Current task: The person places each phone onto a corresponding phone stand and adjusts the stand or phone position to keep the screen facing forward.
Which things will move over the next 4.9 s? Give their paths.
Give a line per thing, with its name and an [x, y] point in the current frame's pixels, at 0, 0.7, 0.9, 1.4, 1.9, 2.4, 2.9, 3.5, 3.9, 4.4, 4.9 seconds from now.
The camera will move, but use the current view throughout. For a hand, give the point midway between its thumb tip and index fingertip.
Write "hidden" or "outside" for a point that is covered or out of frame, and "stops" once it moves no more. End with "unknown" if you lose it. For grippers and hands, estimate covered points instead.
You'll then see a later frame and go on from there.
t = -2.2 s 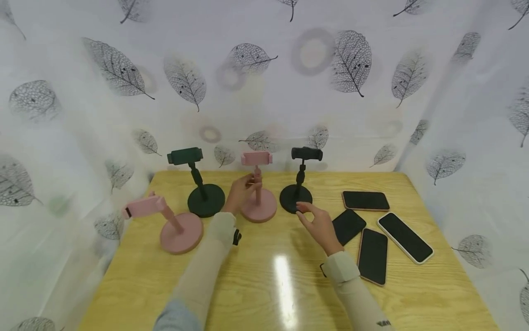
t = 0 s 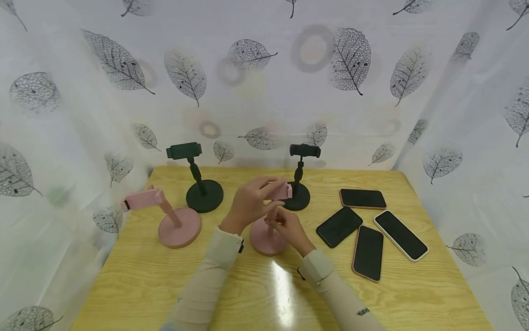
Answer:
phone in white case: [401, 235] [401, 235] [401, 235] [401, 235] [401, 235] [401, 235] [380, 230] [382, 230] [387, 228] [391, 224] [335, 195]
left hand: [283, 189] [281, 212] stops
right hand: [266, 220] [274, 222] [304, 213] [372, 197] [378, 209] [379, 219] [391, 225] [395, 231] [399, 224] [405, 223] [389, 203]

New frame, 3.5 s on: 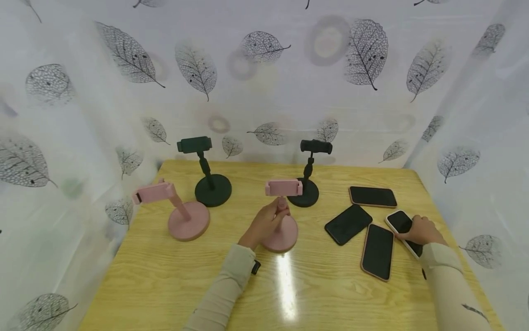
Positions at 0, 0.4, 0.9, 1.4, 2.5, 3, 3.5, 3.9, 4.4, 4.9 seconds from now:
pink phone stand: [280, 216] [281, 216] [281, 214] [281, 215] [283, 235] stops
phone in white case: [407, 234] [411, 231] [417, 227] [387, 204] [291, 192] stops
right hand: [405, 230] [409, 223] [416, 222] [401, 202] [290, 179] [288, 178] stops

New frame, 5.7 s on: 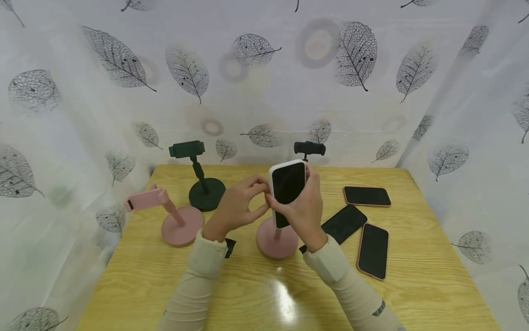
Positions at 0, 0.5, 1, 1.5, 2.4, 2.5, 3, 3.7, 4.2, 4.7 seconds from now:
right hand: [284, 180] [284, 178] [285, 178] [284, 177] [294, 176] [295, 176] [294, 176] [297, 175] [299, 179] [298, 183]

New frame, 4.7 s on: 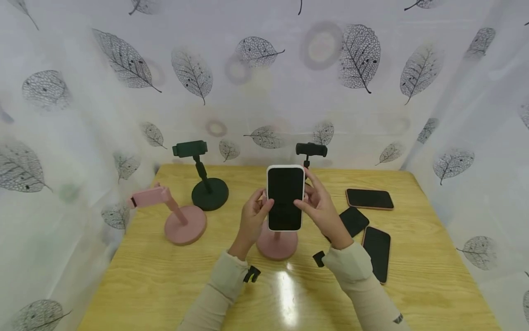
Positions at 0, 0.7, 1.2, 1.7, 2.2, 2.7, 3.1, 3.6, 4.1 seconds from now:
pink phone stand: [278, 237] [275, 238] [275, 237] [251, 205] [248, 184] stops
phone in white case: [285, 198] [284, 198] [282, 196] [250, 167] [247, 147] stops
pink phone stand: [176, 211] [176, 211] [176, 211] [176, 211] [176, 211] [176, 211] [176, 211] [176, 212] [207, 221]
left hand: [274, 197] [268, 194] [274, 216] [247, 191] [246, 171] [244, 173] [187, 213] [174, 203] [203, 201]
right hand: [298, 181] [303, 189] [278, 226] [280, 226] [338, 221] [375, 236] [369, 241] stops

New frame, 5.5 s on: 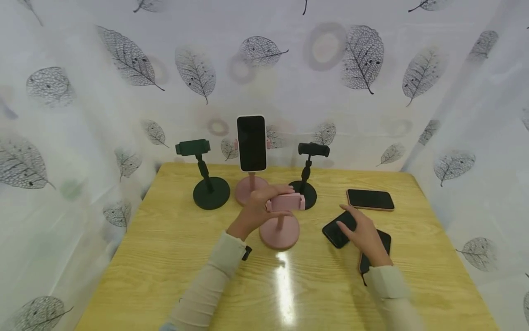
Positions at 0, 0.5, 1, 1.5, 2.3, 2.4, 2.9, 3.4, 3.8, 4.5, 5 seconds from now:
phone in pink case: [382, 248] [382, 248] [382, 248] [382, 248] [382, 248] [382, 248] [382, 248] [375, 253] [377, 249] [391, 233] [390, 231]
right hand: [337, 216] [284, 209] [282, 209] [283, 207] [291, 212] [308, 212] [374, 234] [369, 236] [377, 231] [391, 223] [388, 231]

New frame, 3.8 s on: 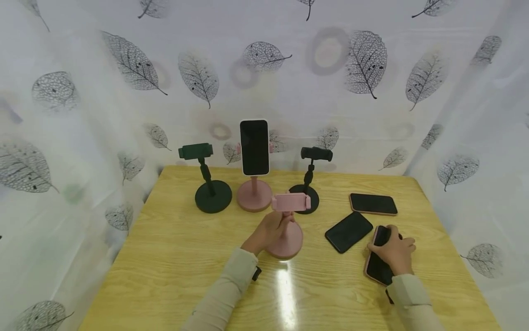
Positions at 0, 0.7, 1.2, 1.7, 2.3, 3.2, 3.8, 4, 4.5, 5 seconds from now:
pink phone stand: [285, 223] [286, 223] [286, 224] [286, 224] [286, 224] [291, 227] [287, 244] [286, 245] [287, 245] [285, 240]
phone in pink case: [382, 256] [396, 240] [395, 238] [390, 239] [360, 212] [318, 206] [306, 200] stops
left hand: [293, 218] [294, 219] [294, 218] [293, 218] [293, 218] [299, 219] [293, 221] [287, 228] [294, 219] [285, 202]
right hand: [381, 236] [395, 228] [392, 236] [389, 239] [357, 208] [315, 209] [300, 203] [295, 202] stops

